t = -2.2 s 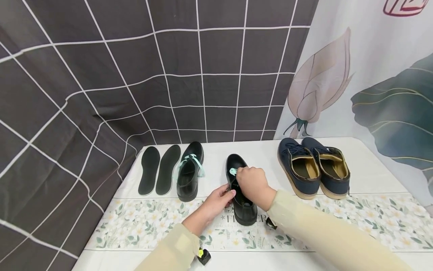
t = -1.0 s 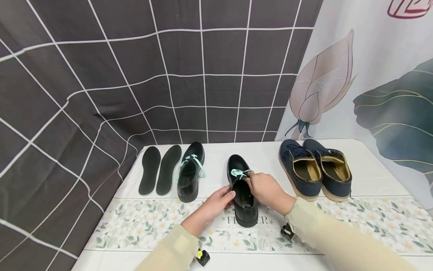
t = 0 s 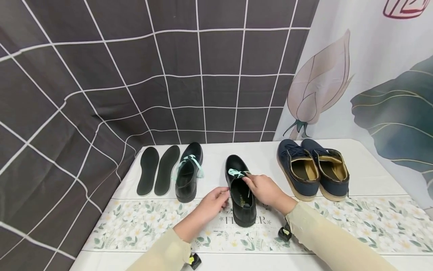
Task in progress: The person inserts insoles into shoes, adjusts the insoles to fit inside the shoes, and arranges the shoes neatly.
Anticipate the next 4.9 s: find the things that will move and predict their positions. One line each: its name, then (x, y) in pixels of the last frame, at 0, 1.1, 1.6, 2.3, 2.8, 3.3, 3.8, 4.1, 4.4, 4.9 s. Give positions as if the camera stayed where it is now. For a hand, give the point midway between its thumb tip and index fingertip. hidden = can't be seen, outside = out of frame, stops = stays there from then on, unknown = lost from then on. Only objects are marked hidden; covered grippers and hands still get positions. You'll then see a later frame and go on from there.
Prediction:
left hand: (231, 191) (156, 164) (150, 172) (149, 181) (147, 179) (149, 173) (148, 174) (148, 173) (149, 173) (146, 176)

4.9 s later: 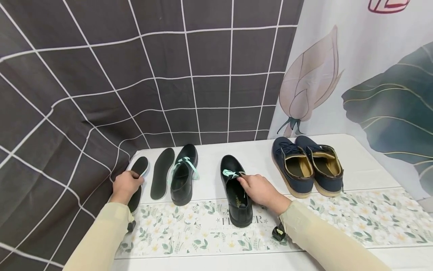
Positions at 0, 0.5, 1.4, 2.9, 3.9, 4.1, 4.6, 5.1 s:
black leather shoe with mint laces: (236, 190) (236, 191) (236, 191) (236, 184) (236, 180) stops
black insole with green edge: (137, 183) (136, 188) (136, 211) (215, 226) (232, 216) (232, 215) (230, 218) (231, 225)
left hand: (140, 180) (139, 185) (144, 198) (224, 216) (235, 208) (236, 208) (239, 209) (243, 206)

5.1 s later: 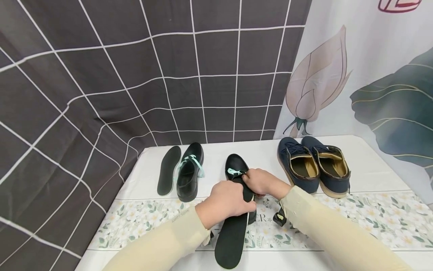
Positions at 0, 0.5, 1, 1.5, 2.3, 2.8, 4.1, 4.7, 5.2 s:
black insole with green edge: (235, 222) (242, 214) (241, 205) (240, 203) (241, 209) (241, 203) (241, 212) (242, 205) hidden
left hand: (248, 203) (243, 199) (242, 193) (244, 191) (247, 199) (244, 191) (248, 200) (248, 191) (251, 192)

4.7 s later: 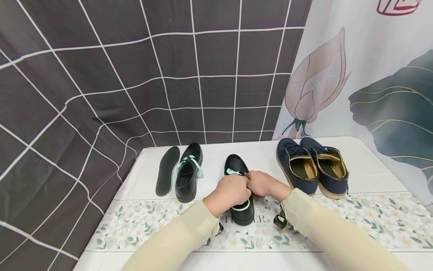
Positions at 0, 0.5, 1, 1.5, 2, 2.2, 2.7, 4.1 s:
black leather shoe with mint laces: (239, 176) (239, 176) (240, 180) (238, 177) (239, 179) (240, 181) (239, 187) (239, 188)
left hand: (247, 192) (250, 193) (248, 196) (246, 196) (247, 198) (250, 203) (249, 206) (246, 208)

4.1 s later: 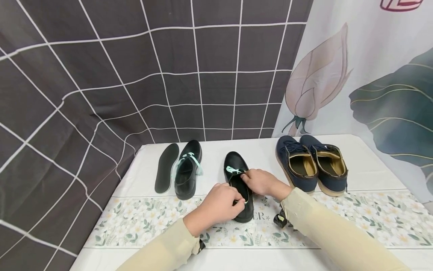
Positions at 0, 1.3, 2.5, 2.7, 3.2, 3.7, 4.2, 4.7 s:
black leather shoe with mint laces: (239, 185) (238, 186) (238, 188) (237, 186) (236, 187) (225, 177) (217, 167) (217, 166)
left hand: (246, 206) (248, 211) (222, 192) (221, 192) (220, 188) (218, 180) (211, 177) (208, 188)
right hand: (248, 181) (247, 181) (245, 174) (240, 192) (240, 217) (230, 213) (220, 193) (219, 187)

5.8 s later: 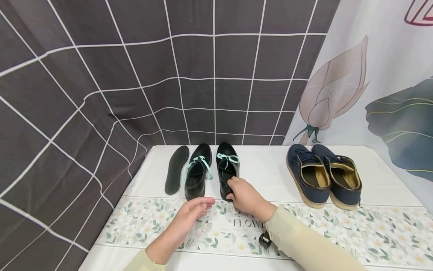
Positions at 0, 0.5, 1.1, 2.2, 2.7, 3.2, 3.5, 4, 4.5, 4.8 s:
black leather shoe with mint laces: (198, 172) (198, 172) (198, 171) (195, 171) (188, 170) (200, 175) (220, 186) (251, 199) (262, 205) (263, 203)
left hand: (213, 203) (207, 204) (190, 204) (172, 188) (179, 183) (194, 194) (217, 205) (248, 218) (259, 222) (261, 217)
right hand: (230, 194) (230, 192) (195, 187) (193, 198) (191, 202) (209, 218) (233, 234) (263, 252) (272, 255) (270, 248)

